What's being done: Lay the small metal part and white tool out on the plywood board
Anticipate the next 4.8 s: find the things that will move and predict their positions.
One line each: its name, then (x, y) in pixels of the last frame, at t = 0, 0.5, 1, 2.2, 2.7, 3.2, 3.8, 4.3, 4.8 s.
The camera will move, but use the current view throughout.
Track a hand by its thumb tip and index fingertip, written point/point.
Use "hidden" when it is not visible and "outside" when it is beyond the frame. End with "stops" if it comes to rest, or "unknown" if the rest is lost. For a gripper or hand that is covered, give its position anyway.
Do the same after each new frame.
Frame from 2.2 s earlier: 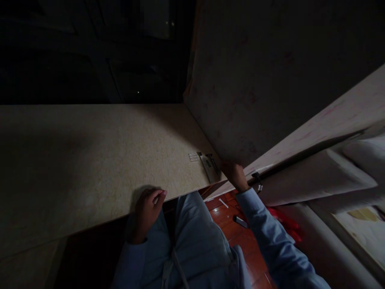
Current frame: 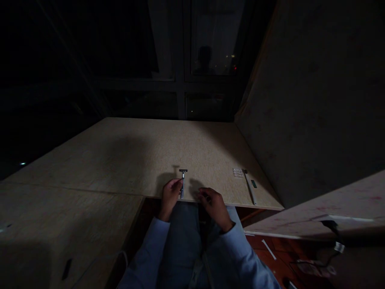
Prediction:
metal razor: (183, 181) (169, 172) (167, 171) (156, 170) (156, 173) stops
white toothbrush with dark bristles: (249, 186) (249, 186) (249, 186) (249, 186) (249, 186) (249, 186) (249, 186) (249, 186) (249, 177)
left hand: (183, 180)/(183, 181) (170, 176)/(171, 176) (168, 175)/(166, 170) (154, 174)/(157, 172) (159, 176)/(158, 175) (160, 176)/(159, 174) (178, 184)/(178, 180) (230, 194)/(229, 192) (254, 186)/(248, 188)
right hand: (201, 195)/(197, 191) (209, 198)/(206, 194) (211, 199)/(207, 195) (210, 199)/(207, 195) (210, 199)/(207, 195) (210, 199)/(207, 195) (224, 204)/(218, 196) (260, 189)/(252, 178) (256, 188)/(252, 180)

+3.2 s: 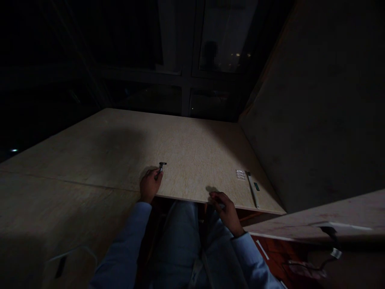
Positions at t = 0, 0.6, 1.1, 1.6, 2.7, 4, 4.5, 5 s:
white toothbrush with dark bristles: (253, 189) (253, 189) (253, 189) (252, 179) (159, 165) (150, 171) stops
small dark green rectangular piece: (257, 186) (257, 186) hidden hidden (219, 180) (172, 172) stops
silver pill blister pack: (241, 174) (241, 174) (241, 174) (241, 174) (241, 174) (241, 174) (241, 174) (217, 171)
left hand: (161, 172)/(160, 171) (180, 182)/(180, 178) (233, 195)/(231, 193) (257, 188)/(250, 189) (159, 172)/(160, 177) (148, 176)/(146, 177) (194, 179)/(194, 175) (198, 182)/(200, 179)
right hand: (213, 199)/(210, 195) (227, 205)/(220, 197) (261, 192)/(254, 180) (258, 190)/(254, 182) (220, 183)/(221, 179) (174, 177)/(172, 169) (241, 172)/(240, 166) (235, 177)/(235, 172)

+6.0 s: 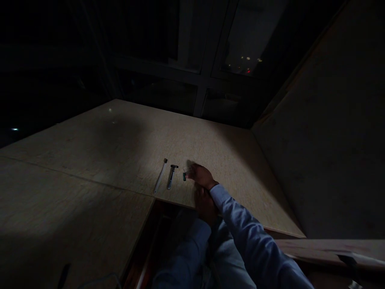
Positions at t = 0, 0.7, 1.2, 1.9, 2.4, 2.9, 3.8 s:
small dark green rectangular piece: (184, 177) (184, 177) (184, 177) (182, 178) (189, 169) (188, 174) (186, 174)
left hand: (211, 195)/(212, 189) (215, 199)/(215, 198) (214, 199)/(214, 197) stops
right hand: (186, 175)/(189, 169) (191, 179)/(190, 171) (189, 177)/(188, 167) (181, 183)/(180, 175) (191, 174)/(185, 169) (191, 177)/(186, 175) (189, 177)/(185, 176)

